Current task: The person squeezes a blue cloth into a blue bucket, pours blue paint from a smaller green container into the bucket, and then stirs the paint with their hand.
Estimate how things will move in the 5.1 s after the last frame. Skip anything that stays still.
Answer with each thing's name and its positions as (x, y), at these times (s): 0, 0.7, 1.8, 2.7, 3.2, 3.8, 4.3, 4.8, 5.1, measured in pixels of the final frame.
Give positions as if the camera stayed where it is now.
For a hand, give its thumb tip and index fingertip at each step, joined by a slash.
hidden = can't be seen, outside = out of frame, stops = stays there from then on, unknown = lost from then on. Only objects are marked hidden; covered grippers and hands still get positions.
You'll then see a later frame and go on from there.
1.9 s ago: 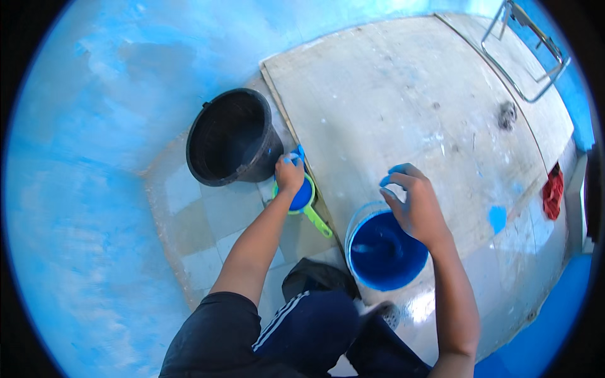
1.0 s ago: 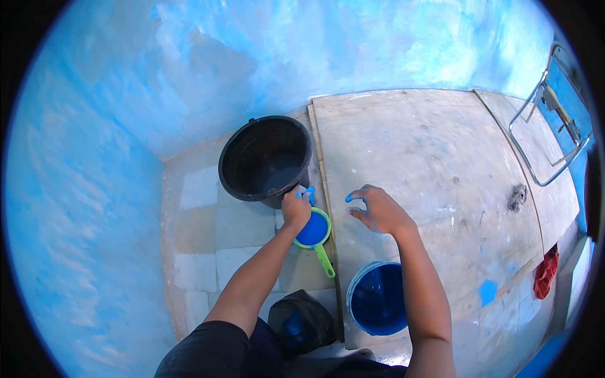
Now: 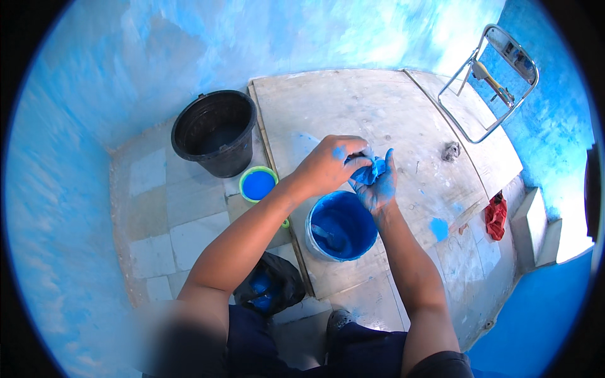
plastic bag of blue paint: (369, 170) (358, 171) (361, 181) (359, 186) (360, 189) (361, 185) (358, 186) (358, 193) (359, 193)
left hand: (366, 164)/(365, 158) (347, 147)/(349, 150) (373, 205)/(361, 168) (374, 214)/(368, 180) (370, 212)/(367, 186) (370, 212)/(368, 180) (366, 208)/(358, 174) (367, 214)/(358, 189) (368, 211)/(358, 193)
right hand: (394, 151)/(356, 145) (367, 152)/(355, 144) (374, 173)/(373, 166) (371, 175)/(369, 174) stops

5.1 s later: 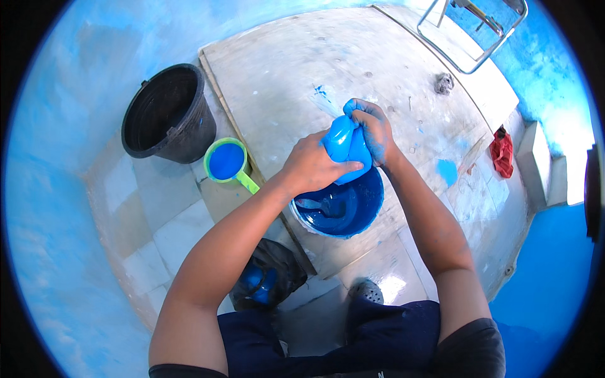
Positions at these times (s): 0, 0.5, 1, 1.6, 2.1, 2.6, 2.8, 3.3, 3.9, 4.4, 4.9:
left hand: (362, 167)/(345, 145) (361, 162)/(343, 138) (356, 156)/(327, 131) (354, 153)/(322, 126) (355, 157)/(323, 107) (352, 157)/(324, 116) (350, 155)/(324, 117) (352, 157)/(331, 113) (350, 164)/(329, 119) (349, 158)/(334, 123) (347, 151)/(338, 123)
right hand: (351, 117)/(349, 120) (348, 112)/(343, 112) (349, 114)/(339, 111) (346, 115)/(337, 116) (341, 118)/(334, 118) (342, 115)/(334, 116) (342, 111)/(335, 115) (342, 110)/(336, 113) (334, 112)/(333, 124) (341, 101)/(340, 111) (344, 106)/(338, 116)

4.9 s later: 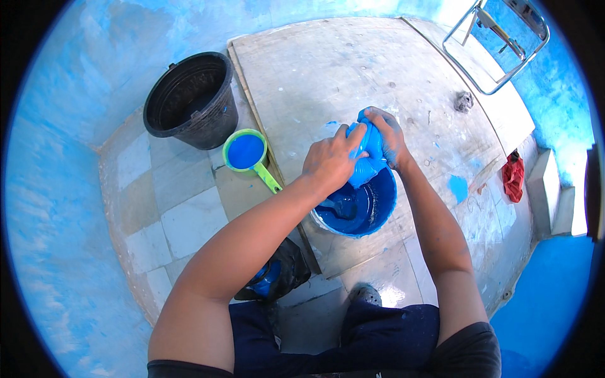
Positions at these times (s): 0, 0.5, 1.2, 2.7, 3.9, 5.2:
plastic bag of blue paint: (368, 152) (368, 152) (369, 155) (369, 158) (362, 153) (355, 155)
left hand: (366, 154)/(360, 125) (374, 169)/(356, 123) (368, 160)/(360, 133) (369, 155)/(358, 132) (369, 164)/(339, 118) (359, 169)/(342, 146)
right hand: (367, 110)/(360, 120) (354, 127)/(357, 112) (363, 113)/(358, 126) (369, 121)/(362, 131) (355, 141)/(356, 141) (347, 138)/(354, 139)

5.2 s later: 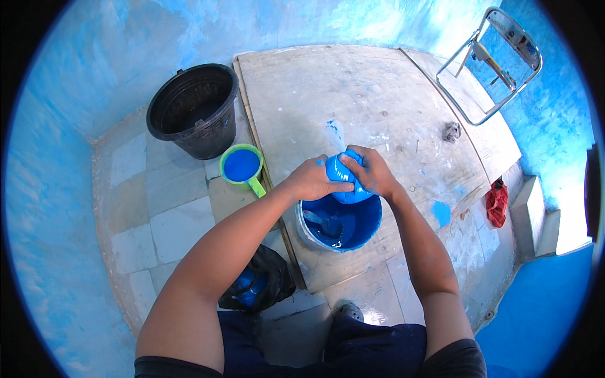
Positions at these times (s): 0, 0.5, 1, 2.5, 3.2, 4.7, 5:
plastic bag of blue paint: (346, 177) (349, 175) (350, 173) (352, 170) (364, 170) (360, 185) (362, 186)
left hand: (348, 190)/(334, 168) (348, 180)/(329, 168) (347, 168)/(326, 158) (356, 193)/(348, 191) (364, 187)/(350, 191) (359, 185)/(357, 169) (359, 186)/(360, 177)
right hand: (341, 160)/(346, 162) (346, 156)/(342, 159) (354, 141)/(345, 150) (361, 141)/(351, 147) (372, 140)/(363, 145) (366, 174)/(357, 176) (365, 188)/(371, 191)

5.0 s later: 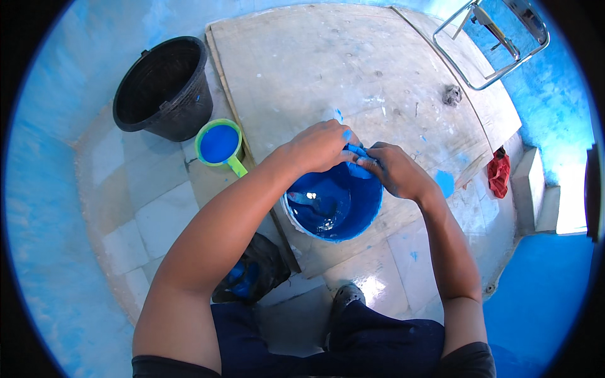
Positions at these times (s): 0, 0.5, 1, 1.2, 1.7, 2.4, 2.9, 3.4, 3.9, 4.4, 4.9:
left hand: (354, 159)/(355, 148) (354, 158)/(354, 148) (351, 156)/(353, 146) (349, 157)/(355, 146) (347, 148)/(348, 148) (348, 148)/(351, 146) (348, 146)/(349, 146) (353, 145)/(355, 145) (346, 146)/(350, 146) (350, 149)/(351, 150) (348, 150)/(350, 147)
right hand: (361, 162)/(368, 164) (365, 167)/(374, 168) (367, 164)/(377, 166) (366, 166)/(378, 166) (378, 163)/(379, 165) (369, 168)/(387, 169) (382, 165)/(383, 164) (371, 162)/(377, 162) (374, 164)/(382, 163) (374, 162)/(374, 159) (370, 167)/(384, 163)

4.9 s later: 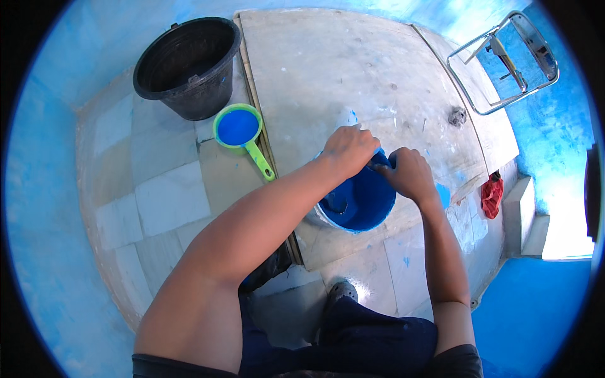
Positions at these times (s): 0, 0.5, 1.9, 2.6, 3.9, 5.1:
plastic bag of blue paint: (379, 158) (381, 159) (381, 161) (381, 158) (384, 161) (380, 106)
left hand: (363, 152)/(365, 149) (366, 152)/(367, 155) (365, 153)/(366, 154) (367, 151)/(366, 155) (367, 157)/(383, 157) (392, 81)/(381, 81)
right hand: (381, 170)/(393, 169) (388, 167)/(389, 165) (388, 168)/(389, 165) (379, 161)/(385, 162) (395, 171)/(396, 170) (377, 97)/(376, 93)

